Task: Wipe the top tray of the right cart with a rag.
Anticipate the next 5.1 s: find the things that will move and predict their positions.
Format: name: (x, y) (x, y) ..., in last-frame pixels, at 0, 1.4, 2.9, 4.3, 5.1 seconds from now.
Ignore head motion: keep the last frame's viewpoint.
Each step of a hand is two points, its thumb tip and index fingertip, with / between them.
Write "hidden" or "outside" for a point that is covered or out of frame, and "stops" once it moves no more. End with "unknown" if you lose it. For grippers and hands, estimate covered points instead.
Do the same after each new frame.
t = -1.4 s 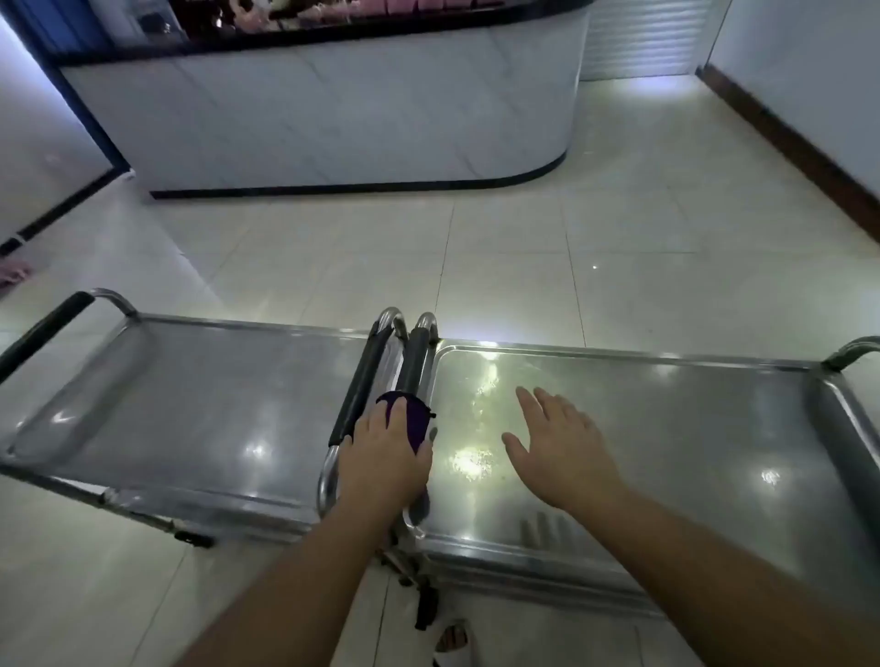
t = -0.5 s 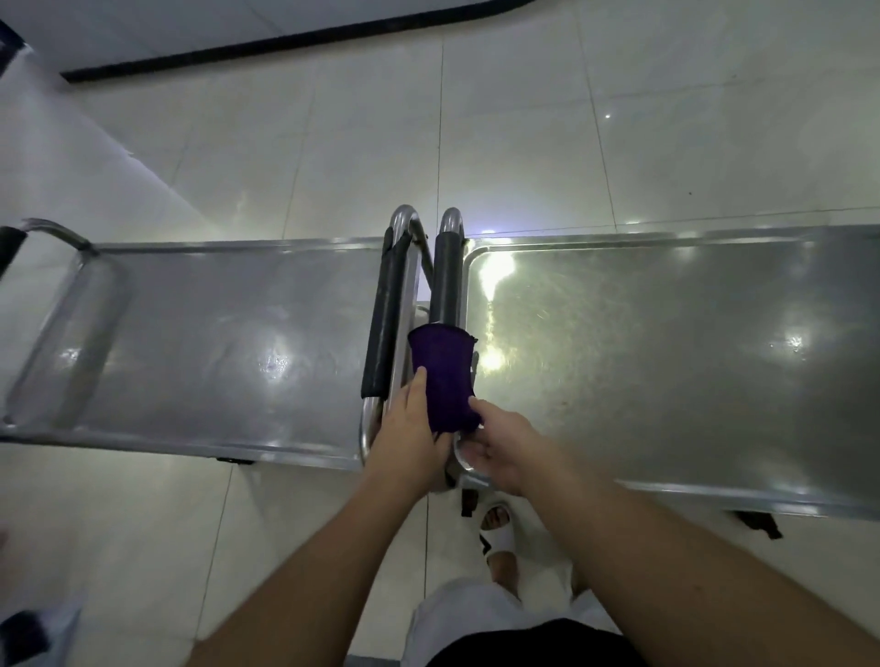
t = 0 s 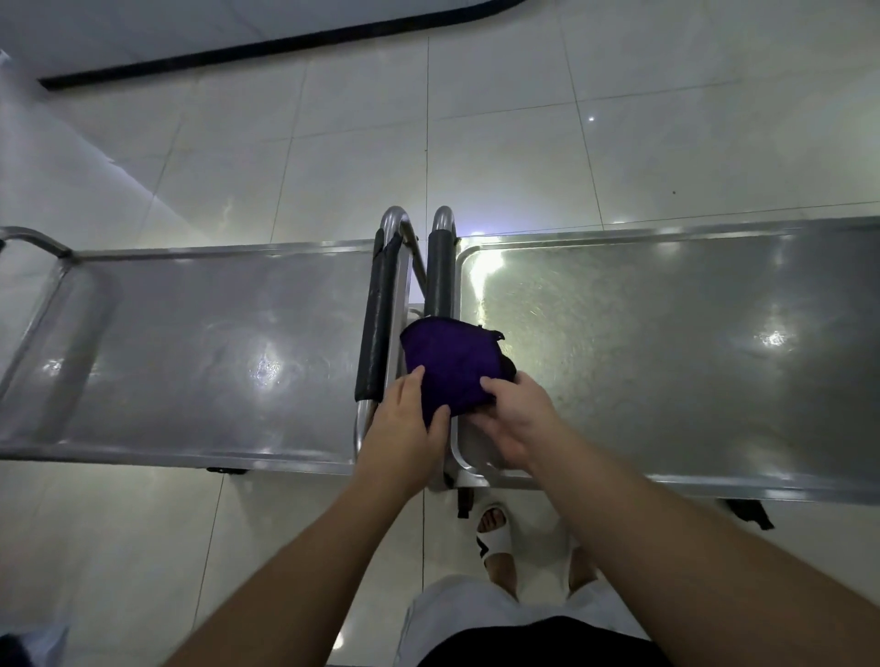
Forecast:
dark purple rag: (455, 362) (483, 435) (510, 470) (558, 443) (561, 253)
left hand: (444, 403)/(418, 361) (437, 312)/(438, 328) (440, 319)/(439, 334) stops
right hand: (480, 385)/(479, 372) (461, 461)/(447, 427) (489, 500)/(478, 460) (546, 466)/(542, 431) (528, 253)/(543, 230)

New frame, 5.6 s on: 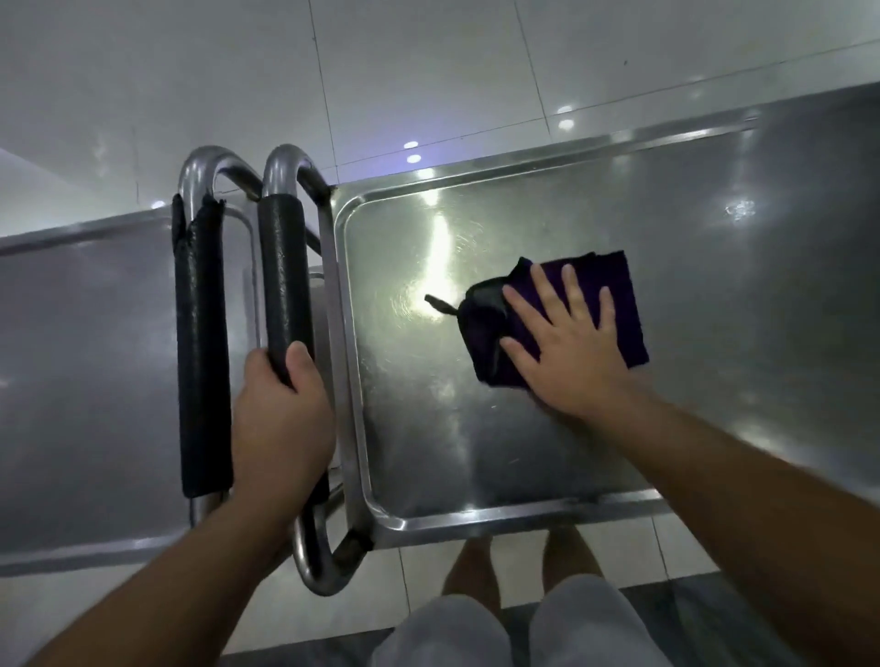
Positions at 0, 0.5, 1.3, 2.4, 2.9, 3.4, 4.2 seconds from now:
dark purple rag: (553, 318) (613, 414) (604, 239) (673, 142) (375, 217) (654, 198) (406, 315)
left hand: (299, 342)/(310, 366) (310, 342)/(312, 369) (321, 351)/(301, 363) (327, 352)/(312, 366) (317, 350)/(301, 362) stops
right hand: (508, 337)/(513, 287) (568, 432)/(574, 376) (564, 258)/(565, 214) (625, 134)/(647, 105) (327, 240)/(331, 198) (616, 194)/(634, 157) (378, 341)/(367, 301)

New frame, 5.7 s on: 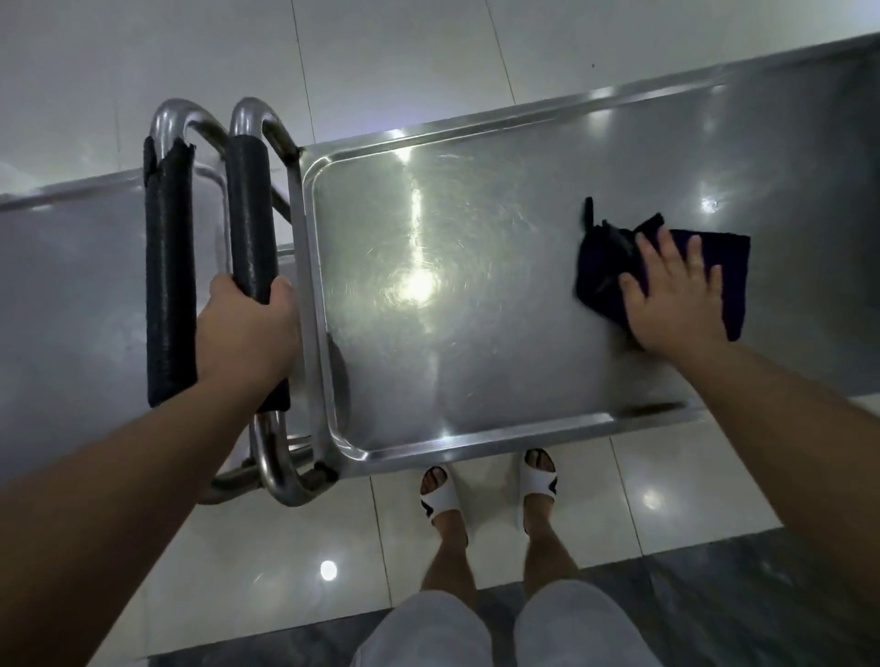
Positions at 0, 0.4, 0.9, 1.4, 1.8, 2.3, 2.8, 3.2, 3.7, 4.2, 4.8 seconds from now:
dark purple rag: (663, 278) (426, 375) (503, 400) (543, 386) (446, 417) (699, 356) (698, 359) (701, 359) (700, 354) outside (647, 310)
left hand: (283, 277)/(264, 288) (276, 277)/(261, 291) (282, 280)/(267, 290) (281, 278)/(265, 292) (284, 282)/(268, 293) (284, 281)/(264, 294) (298, 282)/(250, 251) (521, 325)/(491, 276) (583, 343)/(557, 301) (590, 343)/(565, 298) (580, 351)/(554, 306)
right hand: (628, 276)/(647, 243) (390, 400)/(394, 351) (475, 434)/(465, 389) (509, 408)/(515, 358) (424, 451)/(410, 409) (661, 355)/(676, 316) (658, 359)/(678, 314) (658, 359)/(679, 314) (662, 360)/(681, 314) outside (623, 338)/(610, 295)

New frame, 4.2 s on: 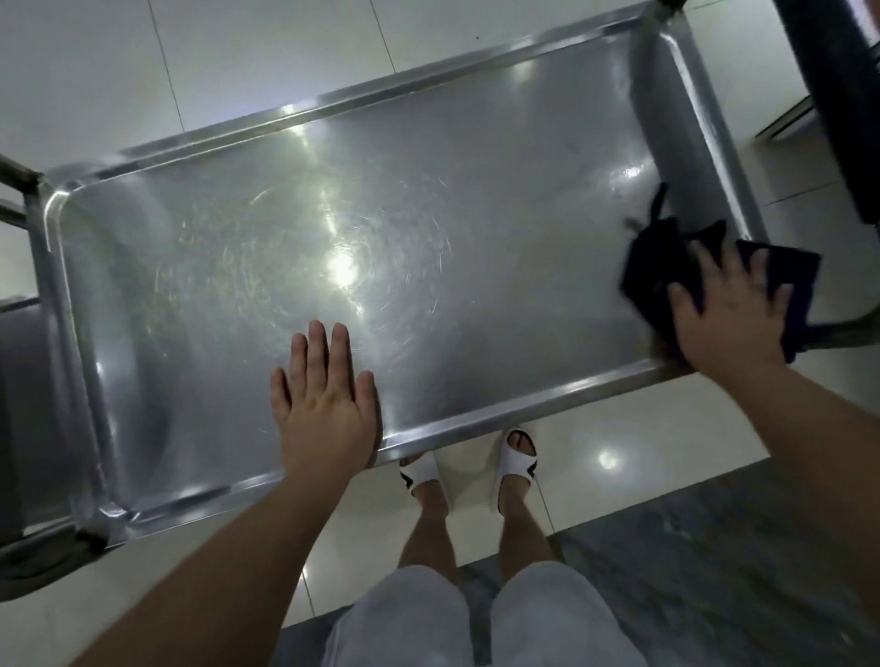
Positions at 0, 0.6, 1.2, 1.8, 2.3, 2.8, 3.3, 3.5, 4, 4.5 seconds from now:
dark purple rag: (720, 292) (421, 329) (648, 209) (472, 163) (547, 130) (393, 106) (588, 62) (368, 162) (526, 46) (703, 271)
right hand: (674, 291)/(695, 256) (393, 363)/(382, 317) (601, 208)/(624, 171) (437, 184)/(436, 145) (506, 137)/(523, 98) (359, 124)/(352, 89) (546, 66)/(566, 27) (337, 195)/(320, 157) (495, 51)/(506, 16) (671, 280)/(673, 240)

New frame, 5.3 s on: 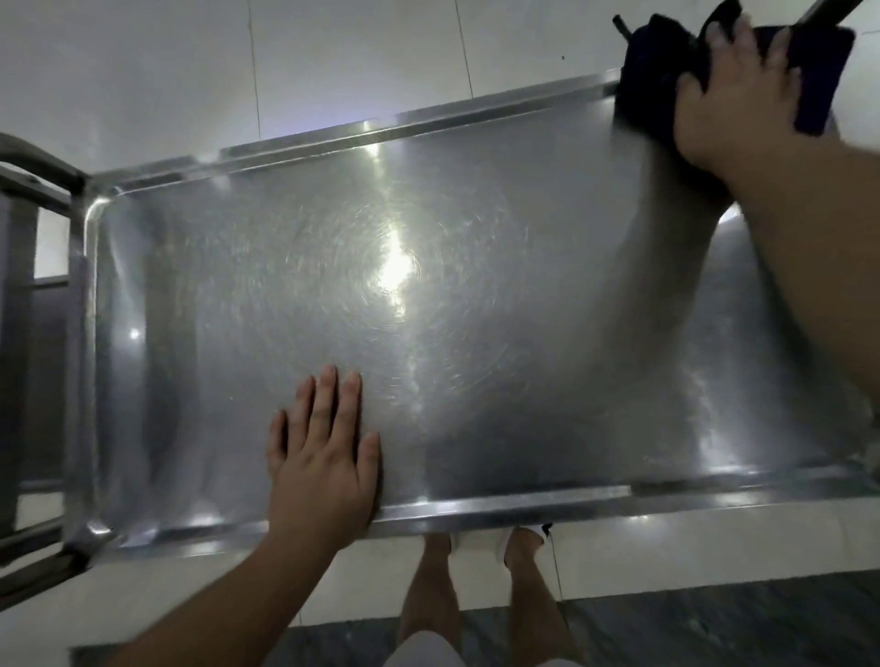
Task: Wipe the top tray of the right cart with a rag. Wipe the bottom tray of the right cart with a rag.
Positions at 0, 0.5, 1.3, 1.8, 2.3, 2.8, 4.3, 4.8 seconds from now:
dark purple rag: (732, 85) (715, 487) (592, 298) (518, 283) (450, 258) (465, 533) outside (315, 527)
left hand: (367, 433)/(344, 376) (366, 435)/(343, 379) (368, 430)/(347, 376) (368, 429)/(347, 375) (368, 425)/(346, 372) (373, 432)/(341, 369) outside/(225, 649) (248, 554)/(240, 533)
right hand: (689, 80)/(721, 31) (681, 528)/(664, 465) (550, 324)/(555, 269) (474, 295)/(484, 245) (408, 282)/(416, 233) (430, 546)/(443, 524) outside (307, 518)/(317, 516)

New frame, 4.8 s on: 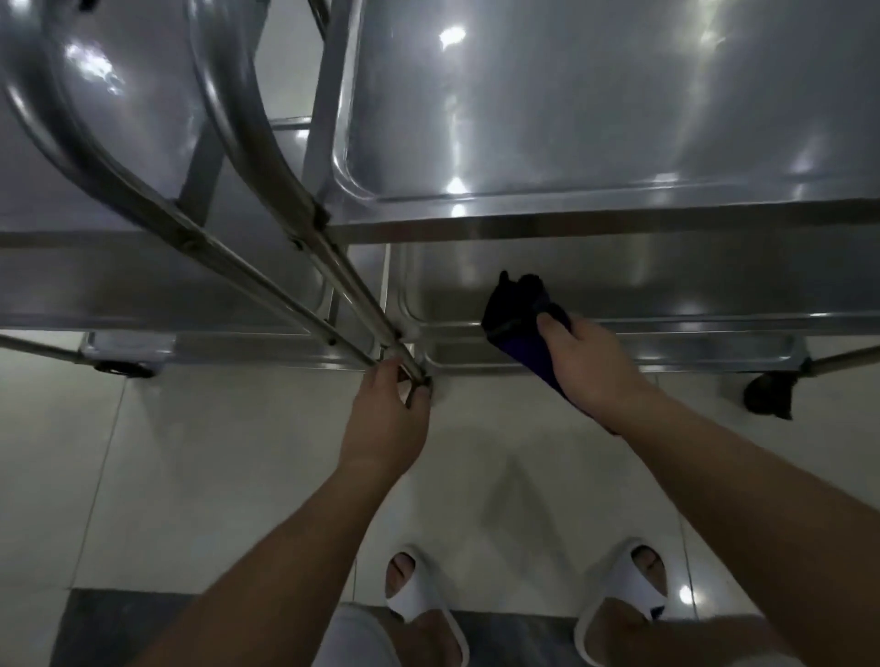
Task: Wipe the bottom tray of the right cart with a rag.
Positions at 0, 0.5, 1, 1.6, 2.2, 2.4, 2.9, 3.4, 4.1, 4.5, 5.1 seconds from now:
dark purple rag: (536, 337) (458, 307) (426, 250) (420, 286) (424, 218) (429, 289) (639, 281) (415, 255) (454, 209) (452, 246) (532, 283)
left hand: (421, 384)/(408, 363) (382, 308)/(383, 303) (370, 313)/(372, 310) stops
right hand: (541, 310)/(532, 333) (435, 311)/(438, 294) (392, 259)/(379, 236) (382, 311)/(364, 296) (388, 223)/(382, 199) (389, 308)/(376, 284) (611, 267)/(622, 248) (373, 273)/(364, 248) (426, 218)/(430, 189) (425, 252)/(420, 224) (496, 285)/(495, 256)

